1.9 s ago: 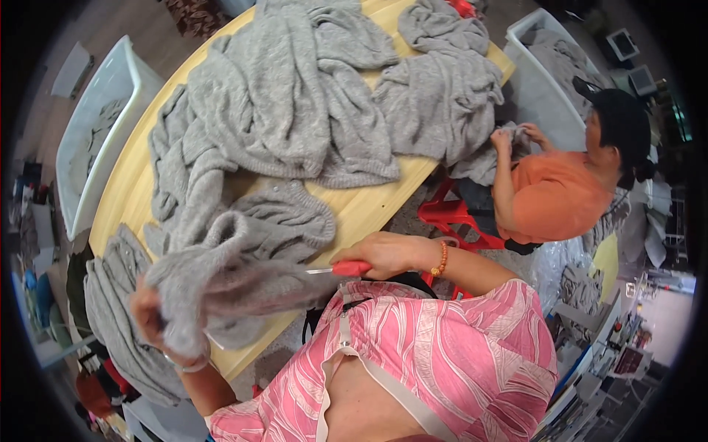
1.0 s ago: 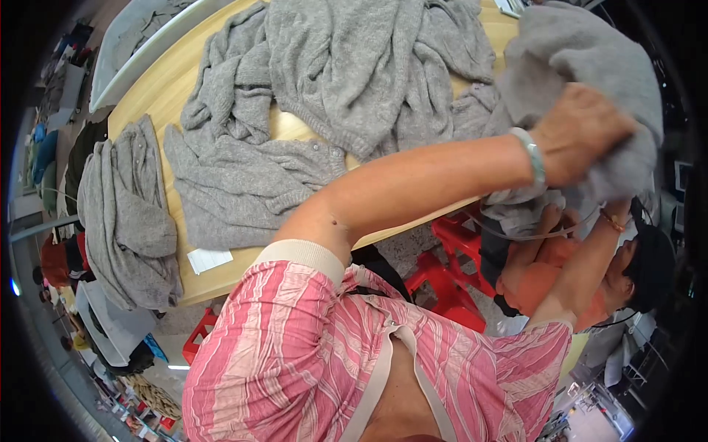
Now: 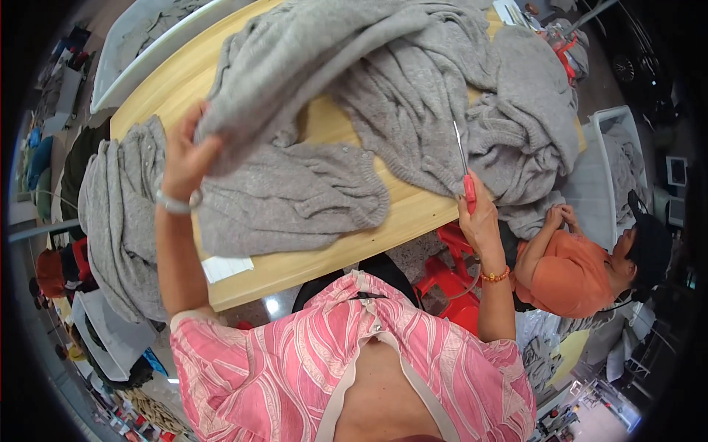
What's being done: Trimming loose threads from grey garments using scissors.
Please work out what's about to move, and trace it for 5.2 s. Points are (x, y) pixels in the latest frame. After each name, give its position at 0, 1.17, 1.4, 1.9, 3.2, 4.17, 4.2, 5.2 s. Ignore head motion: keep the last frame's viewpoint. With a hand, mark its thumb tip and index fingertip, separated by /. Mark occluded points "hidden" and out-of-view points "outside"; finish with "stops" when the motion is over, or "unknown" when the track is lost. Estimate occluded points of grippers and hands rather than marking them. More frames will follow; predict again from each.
red-handled scissors: (468, 182) (406, 134) (429, 167) (391, 253) (362, 253) (373, 251) (371, 251) (358, 217)
grey knit cardigan: (304, 61) (293, 163) (297, 163) (293, 156) (292, 155) (297, 136) (297, 136) (290, 131)
left hand: (224, 139)/(229, 113) (326, 241)/(325, 223) (328, 247)/(324, 229) (355, 198)/(356, 189) (232, 198)/(230, 199) (316, 194)/(317, 173) (317, 194)/(317, 173) (310, 156)/(312, 152)
right hand: (462, 196)/(471, 169) (397, 144)/(402, 124) (424, 180)/(432, 160) (391, 264)/(396, 244) (371, 266)/(364, 241) (378, 266)/(378, 243) (377, 264)/(378, 241) (367, 228)/(366, 210)

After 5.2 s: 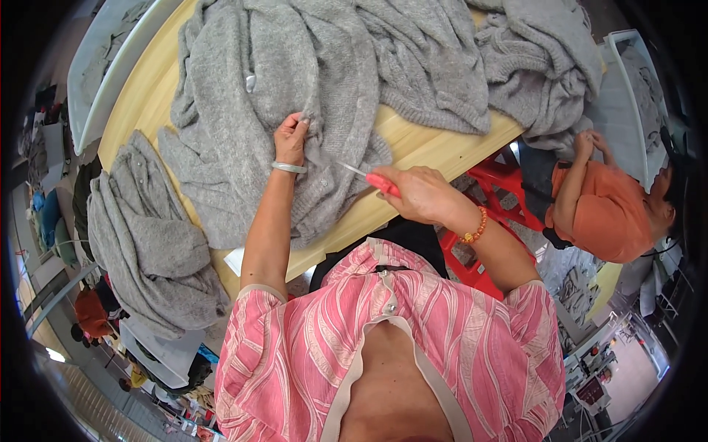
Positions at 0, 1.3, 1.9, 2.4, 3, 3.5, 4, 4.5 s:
red-handled scissors: (374, 180) (399, 197) hidden hidden (580, 88) (534, 86) (435, 95) (417, 113)
grey knit cardigan: (277, 99) (289, 101) (440, 64) (554, 42) (540, 47) stops
grey knit cardigan: hidden hidden outside outside outside (324, 5) (286, 88) (246, 108)
grey knit cardigan: (431, 72) (431, 72) (431, 72) (431, 72) (431, 72) (370, 85) (311, 201) (311, 201)
left hand: (306, 120)/(307, 115) (286, 220)/(280, 194) (449, 231)/(475, 219) (461, 38)/(468, 3) outside (195, 161)/(177, 144) (323, 137)/(285, 127) (177, 163)/(185, 140)
right hand: (386, 191)/(381, 170) (407, 213)/(401, 190) (494, 111)/(495, 77) (579, 60)/(581, 49) (576, 97)/(583, 80) (531, 96)/(535, 69) (433, 113)/(434, 87) (422, 131)/(413, 97)

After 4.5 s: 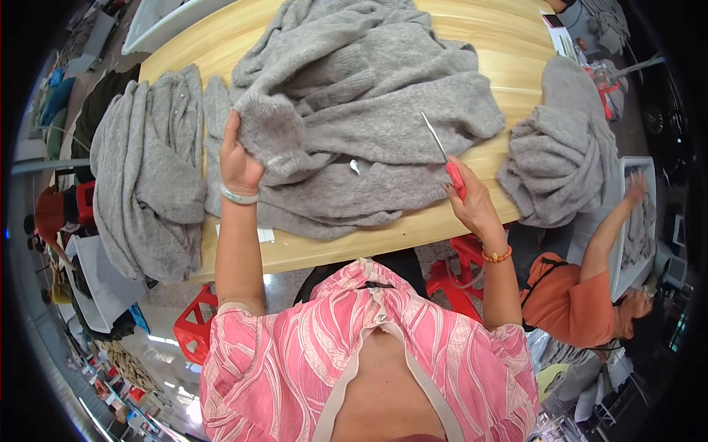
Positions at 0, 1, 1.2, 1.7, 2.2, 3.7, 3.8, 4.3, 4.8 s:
red-handled scissors: (451, 169) (387, 195) (382, 173) (402, 166) (393, 145) (467, 186) (459, 186) (434, 185) (404, 187)
grey knit cardigan: (365, 99) (362, 96) (361, 87) (372, 98) (370, 106) (478, 73) stops
grey knit cardigan: hidden hidden hidden hidden hidden (321, 47) (305, 53) (319, 58) (309, 85)
left hand: (242, 112)/(260, 97) (296, 119)/(298, 118) (306, 105)/(307, 104) (244, 73)/(251, 69) (334, 165)/(333, 142) (251, 9)/(247, 17) (230, 27)/(214, 36) (263, 99)/(261, 89) (190, 135)/(188, 126)
right hand: (450, 184)/(453, 156) (398, 209)/(388, 178) (390, 191)/(385, 160) (400, 181)/(403, 155) (386, 156)/(392, 144) (467, 199)/(469, 186) (464, 201)/(465, 187) (444, 199)/(441, 185) (423, 202)/(419, 187)

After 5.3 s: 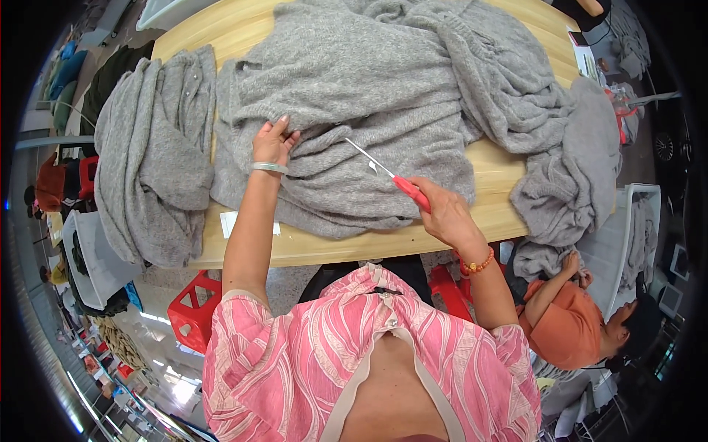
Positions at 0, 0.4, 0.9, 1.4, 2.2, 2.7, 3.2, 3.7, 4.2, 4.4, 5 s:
red-handled scissors: (403, 185) (353, 166) (376, 163) (379, 162) (403, 156) (417, 152) (430, 173) (374, 173) (508, 175) (543, 178) (604, 185)
grey knit cardigan: (343, 77) (340, 76) (340, 68) (349, 65) (351, 65) (355, 65) (339, 77) (330, 76) (356, 117) (558, 98) (595, 165)
left hand: (285, 117)/(282, 115) (280, 120)/(281, 118) (297, 99)/(301, 97) (298, 98)/(304, 98) (329, 86)/(337, 87) (362, 100)/(361, 96) (329, 130)/(325, 122) (198, 154)/(192, 137) (184, 119)/(191, 101) (469, 116)/(474, 74) (506, 133)/(535, 95)
right hand: (423, 200)/(414, 179) (376, 184)/(368, 165) (394, 181)/(387, 158) (396, 181)/(394, 167) (415, 174)/(416, 161) (429, 171)/(430, 158) (440, 188)/(439, 173) (394, 186)/(392, 177) (452, 188)/(451, 156) (581, 169)/(596, 142) (598, 187)/(596, 189)

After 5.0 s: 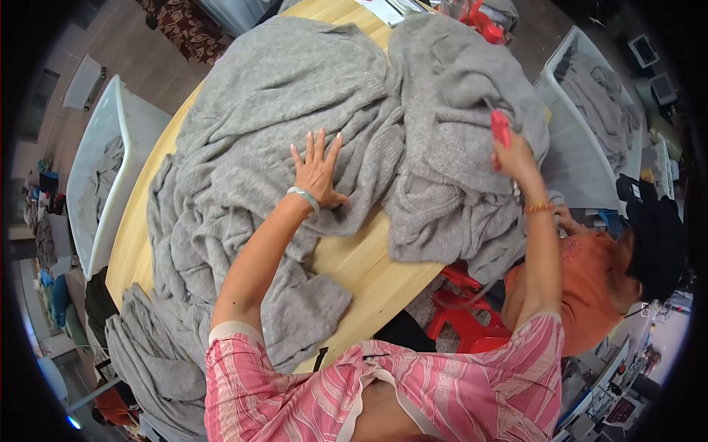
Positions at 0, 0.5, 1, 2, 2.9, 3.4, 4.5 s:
red-handled scissors: (499, 127) (486, 184) (427, 197) (389, 253) (321, 309) (266, 314) (281, 328)
grey knit cardigan: (299, 110) (300, 96) (200, 225) (185, 298) (209, 290) (207, 285) (201, 276)
left hand: (342, 198)/(335, 134) (285, 137)/(286, 115) (158, 306)/(142, 275) (235, 324)/(232, 315) (286, 295)/(275, 273) (288, 296)/(280, 273) (232, 285)/(234, 283)
right hand: (492, 139)/(494, 140) (485, 200)/(489, 179) (433, 222)/(432, 194) (399, 271)/(386, 246) (338, 321)/(330, 304) (283, 320)/(272, 307) (299, 332)/(289, 319)

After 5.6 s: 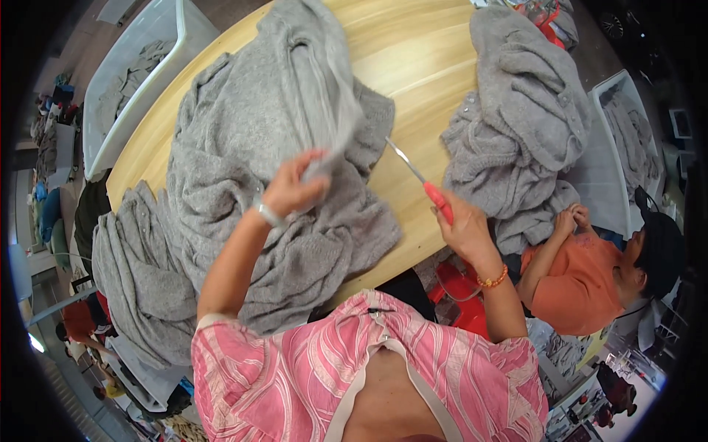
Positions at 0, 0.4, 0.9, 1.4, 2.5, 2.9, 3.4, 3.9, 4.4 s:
red-handled scissors: (431, 191) (415, 212) (408, 273) (395, 280) (413, 237) (411, 264) (372, 289) (371, 278) hidden
grey knit cardigan: (282, 116) (306, 172) (299, 169) (300, 166) (310, 150) (300, 167) (278, 162) (268, 171) (352, 186)
left hand: (327, 171)/(327, 146) (342, 279)/(345, 249) (330, 223)/(335, 217) (348, 216)/(341, 196) (351, 174)/(352, 174) (350, 201)/(351, 201) (283, 237)/(278, 230) (289, 250)/(285, 248) (359, 312)/(356, 310)
right hand: (439, 212)/(437, 190) (424, 229)/(424, 211) (416, 289)/(416, 271) (407, 295)/(407, 277) (422, 253)/(425, 238) (415, 282)/(415, 264) (387, 304)/(385, 287) (388, 289)/(386, 280) (382, 196)/(375, 176)

